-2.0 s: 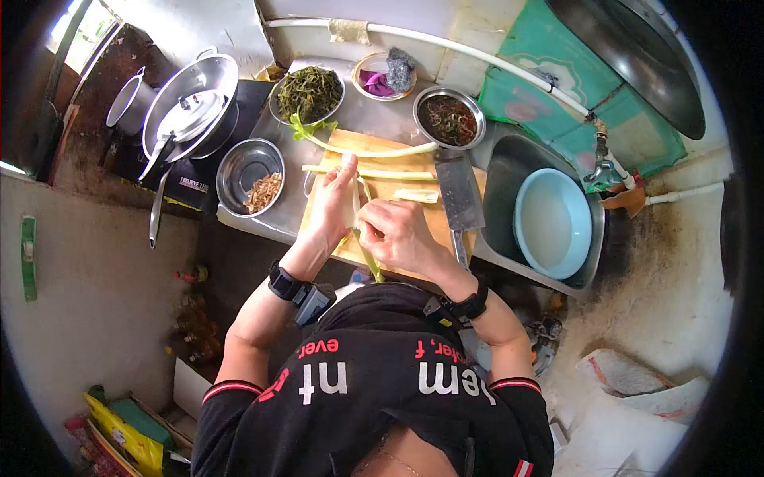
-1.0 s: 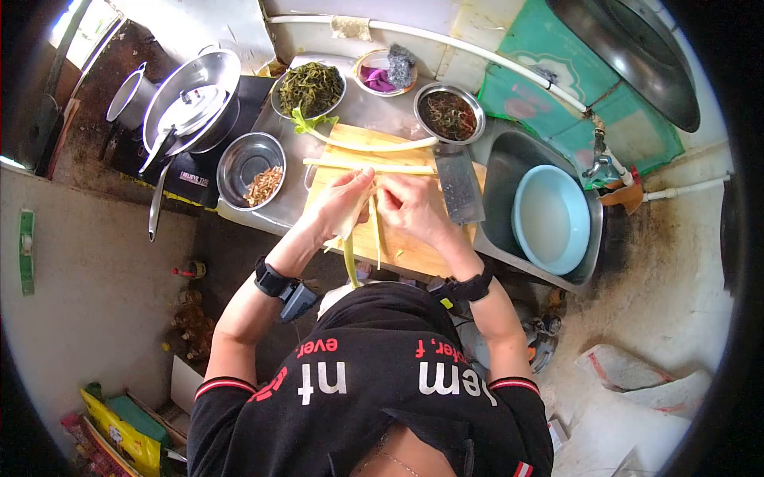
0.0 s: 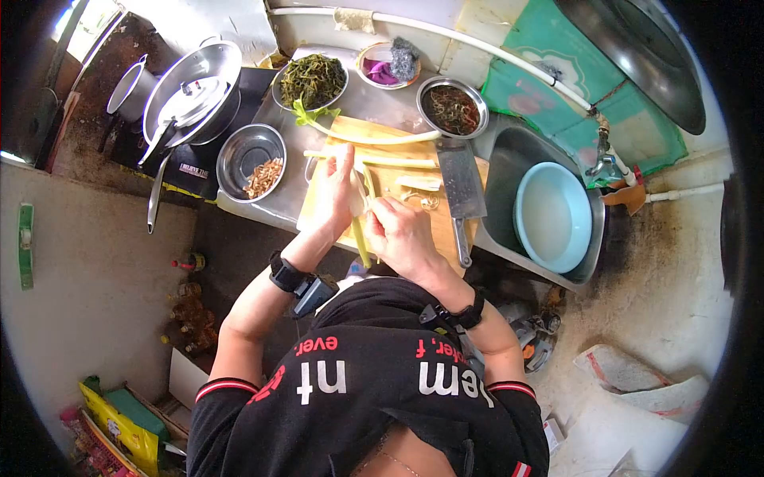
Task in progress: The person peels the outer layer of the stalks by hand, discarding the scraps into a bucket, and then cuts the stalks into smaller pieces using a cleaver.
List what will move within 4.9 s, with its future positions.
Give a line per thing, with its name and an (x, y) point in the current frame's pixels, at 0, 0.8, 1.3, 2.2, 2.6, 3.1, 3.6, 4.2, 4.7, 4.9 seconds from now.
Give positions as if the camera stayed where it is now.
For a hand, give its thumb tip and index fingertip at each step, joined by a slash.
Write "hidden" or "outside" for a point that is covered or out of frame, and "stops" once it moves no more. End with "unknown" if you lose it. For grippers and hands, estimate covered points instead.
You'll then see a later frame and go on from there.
long trimmed celery stalk: (357, 223) (328, 224) (329, 191) (354, 214) (349, 208) (361, 203) (364, 198) (370, 199) (366, 222) (371, 233)
left hand: (345, 146)/(348, 160) (352, 164)/(357, 183) (385, 123)/(370, 140) (358, 126)/(392, 159) (370, 181)/(379, 193) (380, 202)/(381, 199) (377, 197)/(377, 188) (373, 188)/(377, 179) (375, 161)/(388, 159) (381, 160)/(393, 163)
right hand: (374, 216)/(375, 215) (425, 180)/(429, 184) (433, 205)/(435, 194) (369, 194)/(368, 179) (386, 183)/(394, 185) (399, 182)/(396, 201) (398, 173)/(394, 190) (386, 192)/(388, 205) (386, 182)/(393, 192) (385, 196)/(397, 204)

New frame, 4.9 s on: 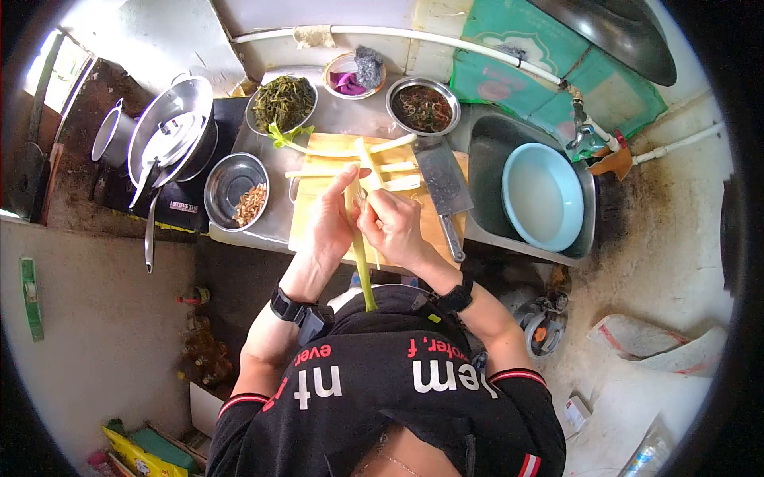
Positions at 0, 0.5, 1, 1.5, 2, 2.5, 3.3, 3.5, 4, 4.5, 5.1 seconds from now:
long trimmed celery stalk: (358, 243) (360, 254) (349, 248) (359, 242) (353, 237) (347, 235) (330, 212) (326, 206) (341, 191) (311, 160) (353, 166)
left hand: (354, 171)/(367, 172) (343, 176)/(355, 189) (324, 167)/(336, 185) (360, 184)/(373, 195) (339, 174)/(348, 196) (341, 170)/(343, 194) (304, 164)/(310, 182) (291, 158)/(299, 175) (334, 140)/(334, 161) (317, 120)/(316, 144) (378, 172)/(378, 152)
right hand: (363, 206)/(376, 212) (360, 228)/(371, 233) (378, 267)/(382, 267) (399, 183)/(382, 201) (379, 235)/(381, 255) (362, 237)/(368, 233) (378, 265)/(380, 263) (401, 279)/(404, 276) (364, 242)/(363, 232) (436, 255)/(436, 260) (451, 250)/(453, 245)

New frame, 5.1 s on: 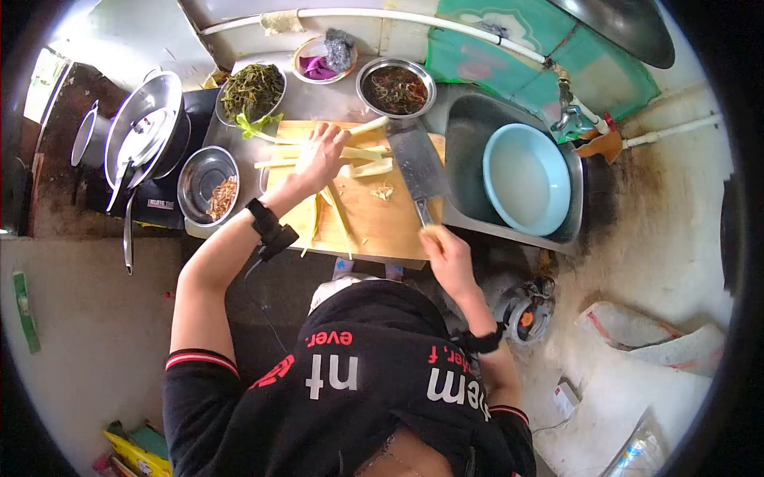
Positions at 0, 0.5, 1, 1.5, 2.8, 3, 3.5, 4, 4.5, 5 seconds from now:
wad of celery peel scraps: (382, 192) (385, 190) (443, 217) (492, 300) (502, 381) (499, 376) (476, 354) hidden hidden hidden
left hand: (347, 159)/(347, 137) (309, 197)/(308, 193) (355, 133)/(355, 129) (489, 299)/(495, 296) (500, 380)/(498, 380) (497, 369)/(494, 369) (478, 353)/(473, 353) (436, 330)/(432, 329) (316, 287)/(319, 286) (288, 247)/(292, 246)
right hand: (424, 239)/(426, 233) (383, 203)/(382, 196) (430, 216)/(435, 221) (488, 311)/(487, 298) (496, 384)/(507, 384) (504, 391)/(508, 386) (474, 393)/(479, 389) (509, 346)/(504, 344) (368, 140)/(362, 133) (367, 119)/(362, 112)

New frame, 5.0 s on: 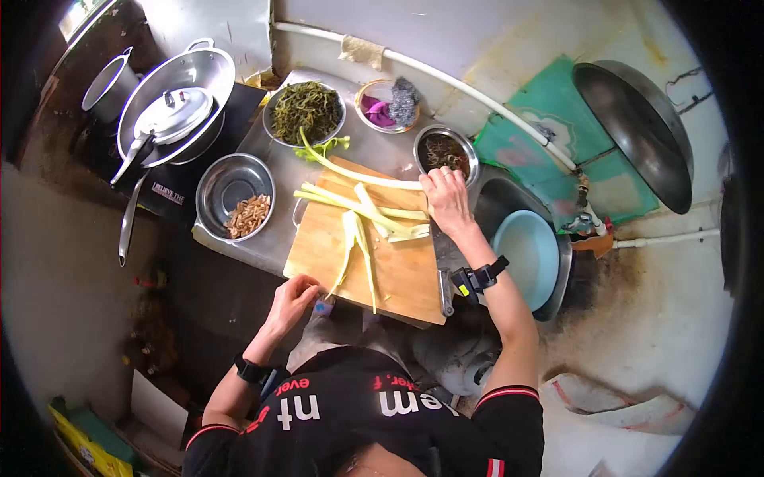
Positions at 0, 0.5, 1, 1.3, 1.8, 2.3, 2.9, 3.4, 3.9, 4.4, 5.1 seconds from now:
long curved celery stalk: (361, 178) (391, 225) (342, 177) (352, 195) (423, 231) (514, 288) (492, 406) outside outside outside outside
green celery leaf sprig: (316, 150) (297, 214) (384, 285) (392, 291) (428, 336) (486, 389) (431, 466) outside outside outside outside
left hand: (314, 288)/(316, 288) (394, 255)/(405, 230) (385, 249)/(389, 257) (378, 238)/(388, 247) (463, 280)/(480, 303) (546, 365)/(538, 378) (496, 467)/(481, 474) outside outside outside outside
right hand: (428, 189)/(426, 181) (453, 259)/(454, 242) (470, 261)/(467, 249) (421, 287)/(420, 278) (459, 349)/(464, 345) (503, 402)/(502, 401) (436, 461)/(444, 467) outside outside outside outside

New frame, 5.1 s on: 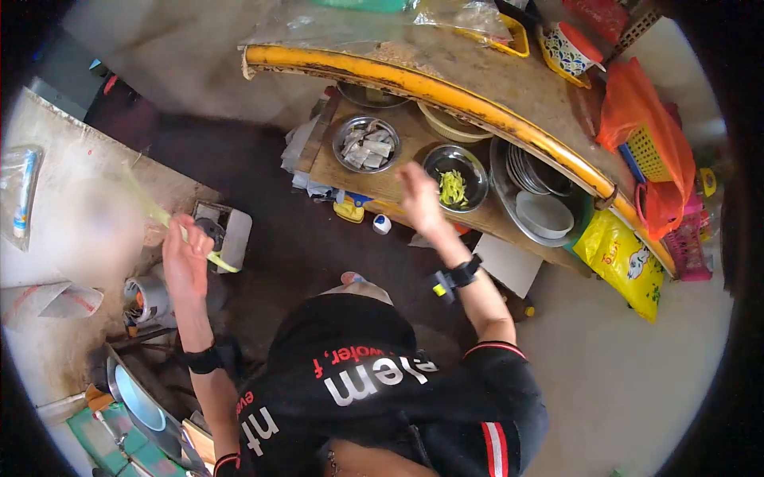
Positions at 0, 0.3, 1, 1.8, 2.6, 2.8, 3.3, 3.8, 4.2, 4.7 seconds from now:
long curved celery stalk: (173, 224) (204, 248) (193, 276) (185, 461) outside outside outside stops
green celery leaf sprig: (412, 191) (450, 192) (431, 191) hidden hidden hidden hidden hidden hidden hidden
left hand: (165, 220)/(181, 221) (204, 248)/(222, 250) (198, 287)/(208, 279) (182, 464)/(186, 454) outside outside outside outside outside outside
right hand: (401, 178)/(400, 173) (449, 180)/(449, 179) (430, 151)/(430, 149) (171, 439)/(166, 447) outside outside outside outside outside outside

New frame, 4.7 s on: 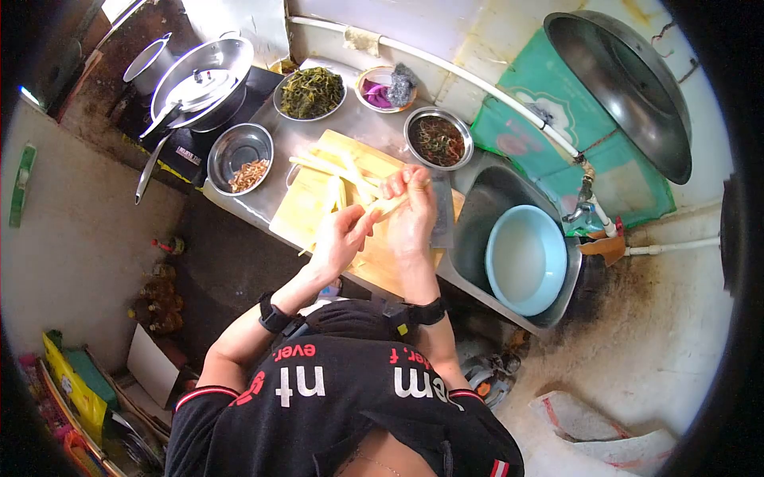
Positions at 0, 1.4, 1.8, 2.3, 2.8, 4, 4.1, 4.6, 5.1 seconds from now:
long curved celery stalk: (358, 224) (326, 235) (329, 245) (330, 236) (293, 254) (291, 241) (288, 240) (294, 240) (312, 244)
pale celery base piece: hidden (391, 194) (379, 197) (393, 198) (412, 185) (394, 203) stops
left hand: (375, 214)/(370, 230) (349, 216)/(353, 236) (358, 217)/(366, 237) (355, 213)/(358, 233) (320, 212)/(321, 231) (319, 226)/(319, 239) (316, 227)/(316, 240) (321, 239)/(320, 235) (325, 204)/(332, 214)
right hand: (424, 171)/(407, 180) (410, 164)/(388, 179) (384, 170)/(368, 183) (412, 172)/(393, 184) (419, 156)/(402, 166) (421, 187)/(425, 178) (435, 175)/(442, 159) (338, 219)/(339, 236) (352, 183)/(342, 188)

